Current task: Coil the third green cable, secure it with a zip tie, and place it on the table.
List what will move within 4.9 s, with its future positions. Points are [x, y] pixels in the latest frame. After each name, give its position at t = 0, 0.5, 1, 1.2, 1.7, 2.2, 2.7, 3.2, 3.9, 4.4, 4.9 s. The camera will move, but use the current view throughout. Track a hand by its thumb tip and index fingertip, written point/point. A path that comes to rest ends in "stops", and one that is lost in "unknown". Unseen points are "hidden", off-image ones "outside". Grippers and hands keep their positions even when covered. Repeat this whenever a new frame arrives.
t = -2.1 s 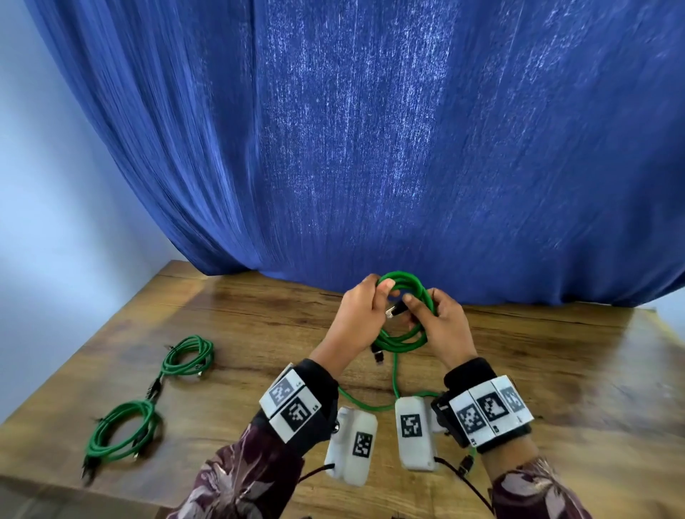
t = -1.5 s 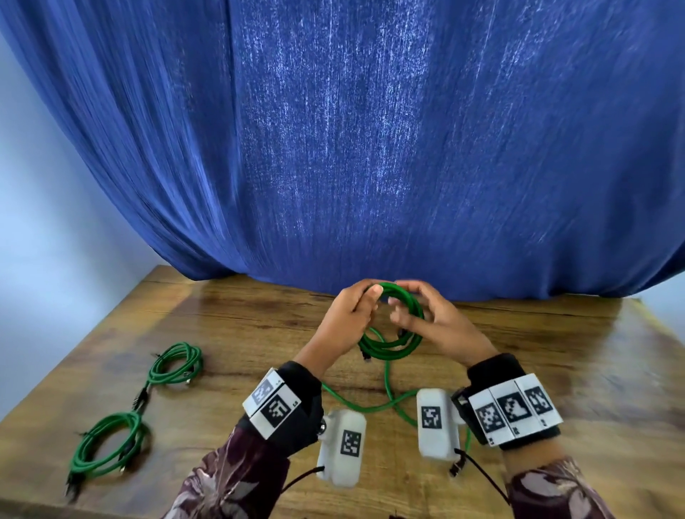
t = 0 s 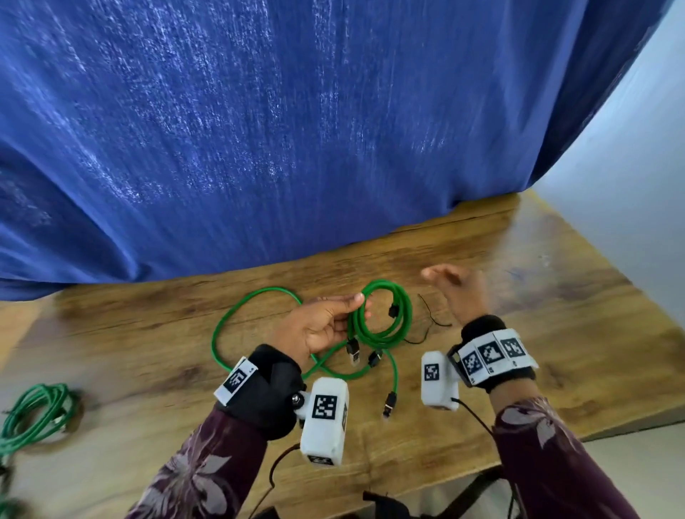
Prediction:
green cable: [381, 315] [360, 300] [352, 289] [347, 285] [336, 277] [331, 285] [320, 301] [298, 311] [293, 313] [291, 314] [292, 320]
black zip tie: [431, 315] [423, 302] [425, 277] [426, 255] [361, 261] [331, 277] [307, 280] [284, 278] [287, 273] [272, 268] [262, 271]
left hand: [364, 301]/[371, 300] [346, 286]/[351, 290] [337, 276]/[341, 280] [332, 271]/[337, 274] [315, 263]/[324, 266] [303, 264]/[318, 265] [294, 274]/[302, 260] [284, 271]/[293, 264] [288, 276]/[290, 279] [259, 267]/[269, 263] [266, 270]/[267, 265]
right hand: [418, 269]/[419, 275] [422, 304]/[441, 303] [431, 283]/[428, 286] [427, 262]/[426, 263] [363, 268]/[363, 266] [330, 275]/[325, 269] [319, 283]/[311, 281] [291, 284]/[293, 282] [295, 271]/[301, 268] [286, 265]/[284, 265] [277, 264]/[276, 267]

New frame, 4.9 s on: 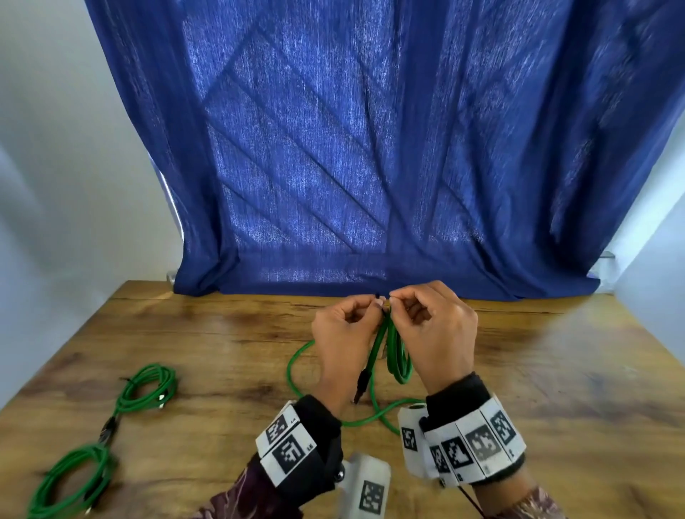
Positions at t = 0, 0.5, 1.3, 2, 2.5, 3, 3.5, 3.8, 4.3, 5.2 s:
green cable: [395, 345] [394, 343] [396, 333] [394, 346] [390, 346] [391, 350] [388, 354] [392, 360] [396, 363] [397, 366]
black zip tie: [383, 300] [382, 295] [394, 289] [386, 295] [384, 295] [385, 303] [394, 310] [396, 317] [398, 310] [402, 313]
left hand: [378, 302]/[384, 297] [379, 298]/[395, 292] [384, 301]/[389, 285] [380, 297]/[392, 295] [379, 298]/[383, 291] [381, 301]/[387, 295] [390, 313]/[394, 302] [400, 332]/[397, 310] [393, 307]/[400, 314] [386, 344]/[395, 325]
right hand: [395, 297]/[393, 300] [392, 290]/[391, 294] [407, 289]/[406, 290] [395, 294]/[395, 301] [391, 294]/[394, 300] [384, 298]/[388, 289] [391, 307]/[394, 305] [396, 307]/[399, 310] [396, 299]/[400, 303] [406, 297]/[404, 302]

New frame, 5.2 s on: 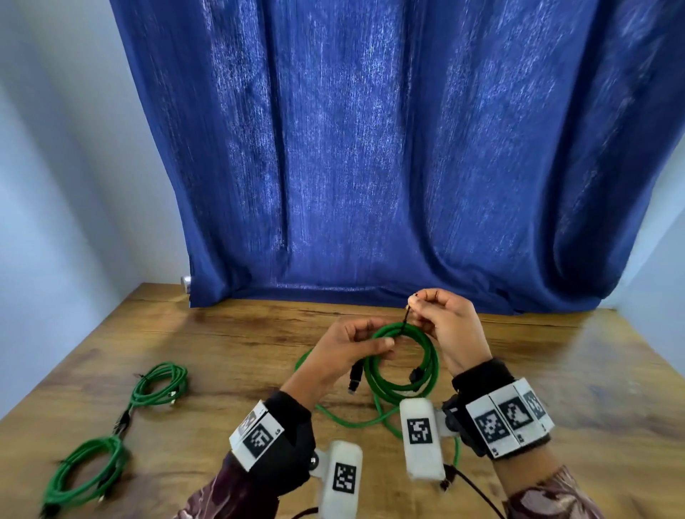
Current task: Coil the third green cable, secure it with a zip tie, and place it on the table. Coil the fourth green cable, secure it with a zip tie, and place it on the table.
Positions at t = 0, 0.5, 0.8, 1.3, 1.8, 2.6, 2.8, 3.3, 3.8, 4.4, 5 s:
green cable: [401, 365] [371, 338] [346, 345] [228, 377] [188, 416] [187, 421] stops
green cable: [369, 409] [369, 409] [369, 409] [369, 409] [369, 409] [369, 409] [369, 409] [369, 409] [369, 395] [369, 387] [394, 362]
black zip tie: [407, 315] [362, 301] [331, 312] [209, 346] [174, 389] hidden hidden hidden hidden hidden hidden
left hand: [391, 343]/[400, 326] [354, 318]/[365, 311] [323, 333]/[324, 330] [203, 372]/[202, 379] [168, 412]/[157, 416] [225, 362]/[231, 352] [277, 368]/[285, 363] [367, 407]/[373, 400] [398, 421]/[401, 417] [415, 380]/[415, 398] [369, 296]/[381, 303]
right hand: [411, 300]/[409, 304] [378, 334]/[393, 321] [362, 337]/[375, 328] [243, 362]/[255, 363] [209, 403]/[214, 402] [304, 380]/[300, 378] [360, 396]/[351, 388] [472, 459]/[441, 433] [454, 456]/[443, 443] [424, 393]/[425, 392] [406, 369]/[415, 361]

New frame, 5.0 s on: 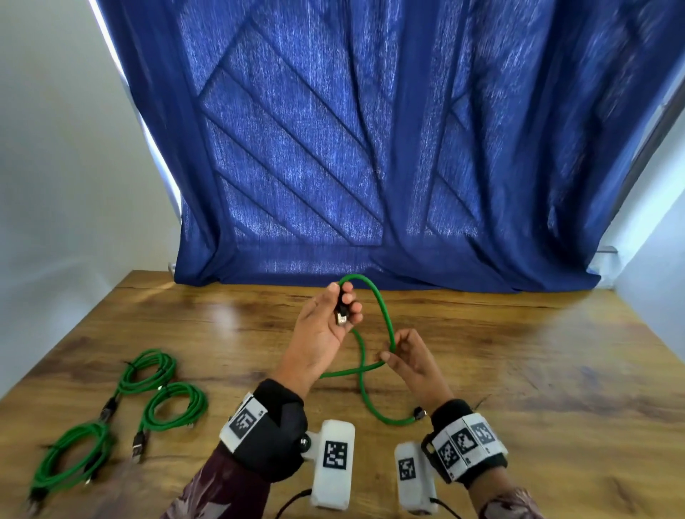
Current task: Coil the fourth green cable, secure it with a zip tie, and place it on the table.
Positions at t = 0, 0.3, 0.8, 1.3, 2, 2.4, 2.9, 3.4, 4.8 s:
green cable: [372, 348] [371, 328] [358, 331] [351, 306] [350, 308] [353, 316] [306, 270] [296, 295] [328, 281]
left hand: [339, 282]/[351, 290] [303, 254]/[306, 255] [310, 283]/[328, 267] [329, 285]/[345, 298] [322, 264]/[331, 287] [337, 285]/[348, 306] [253, 248]/[267, 250] [256, 253]/[273, 264] [297, 246]/[306, 264]
right hand: [383, 355]/[393, 347] [400, 327]/[409, 327] [379, 348]/[360, 331] [342, 314]/[345, 305] [372, 283]/[363, 275] [401, 262]/[405, 268] [390, 326]/[390, 318] [335, 358]/[316, 355] [374, 275]/[360, 269]

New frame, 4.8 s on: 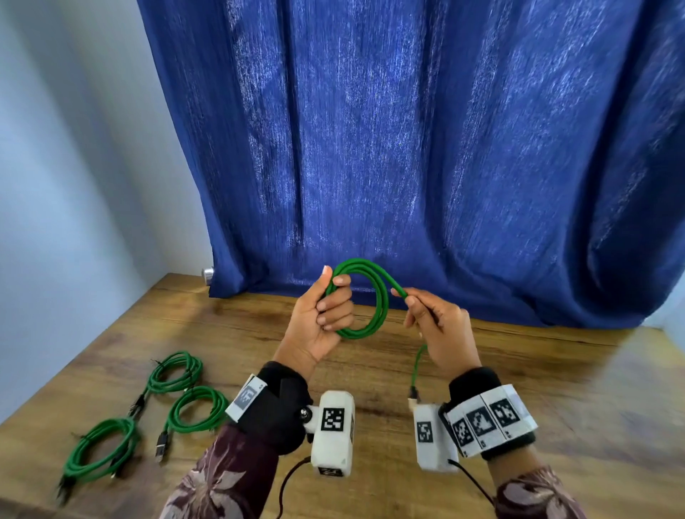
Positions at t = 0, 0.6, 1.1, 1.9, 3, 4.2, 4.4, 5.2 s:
green cable: [361, 300] [323, 270] [350, 308] [367, 322] [386, 333] [401, 331] [404, 333] [434, 361]
left hand: [339, 265]/[346, 282] [287, 247]/[300, 256] [342, 273]/[356, 291] [353, 284]/[362, 304] [369, 303]/[368, 318] [383, 306]/[387, 322] [386, 306]/[394, 318] [411, 337]/[419, 330]
right hand: [410, 298]/[396, 291] [395, 349]/[383, 335] [366, 337]/[351, 337] [395, 313]/[379, 298] [412, 333]/[419, 325] [408, 343]/[412, 321] [409, 310]/[413, 283] [433, 326]/[424, 323]

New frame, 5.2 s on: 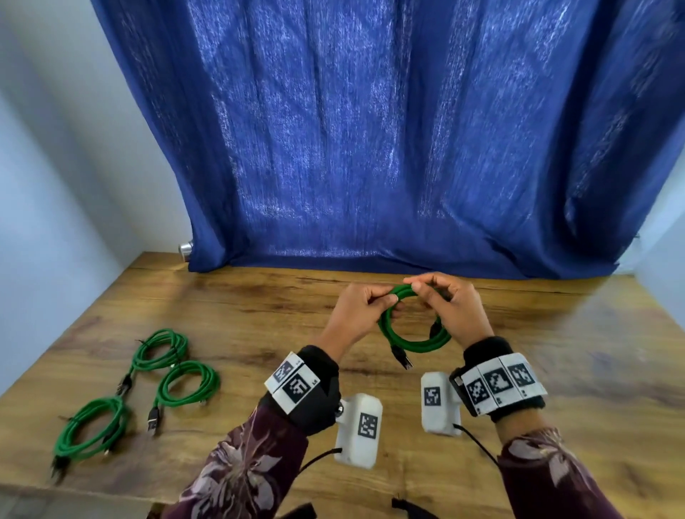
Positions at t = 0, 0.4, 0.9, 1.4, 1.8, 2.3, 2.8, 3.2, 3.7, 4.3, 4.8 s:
green cable: [415, 318] [411, 332] [415, 339] [414, 331] [416, 319] [405, 309] [396, 310] [394, 309] [397, 302] [398, 308] [394, 314]
black zip tie: hidden [478, 392] [472, 389] [463, 349] [419, 319] [400, 295] [390, 296] [387, 293] [387, 277] stops
left hand: [392, 296]/[400, 289] [392, 312]/[389, 306] [401, 320]/[401, 316] [403, 316]/[408, 313] [401, 304]/[406, 298] [391, 294]/[386, 283] [383, 295]/[394, 286] [384, 293]/[397, 281] [383, 292]/[394, 279] [386, 278]/[389, 280] [383, 279]/[385, 278]
right hand: [413, 283]/[405, 281] [497, 352]/[488, 350] [482, 398]/[475, 391] [471, 362]/[469, 356] [429, 330]/[430, 327] [407, 295]/[409, 300] [401, 291]/[404, 304] [394, 290]/[402, 301] [401, 281]/[406, 278] [400, 284]/[400, 282] [400, 277]/[405, 270]

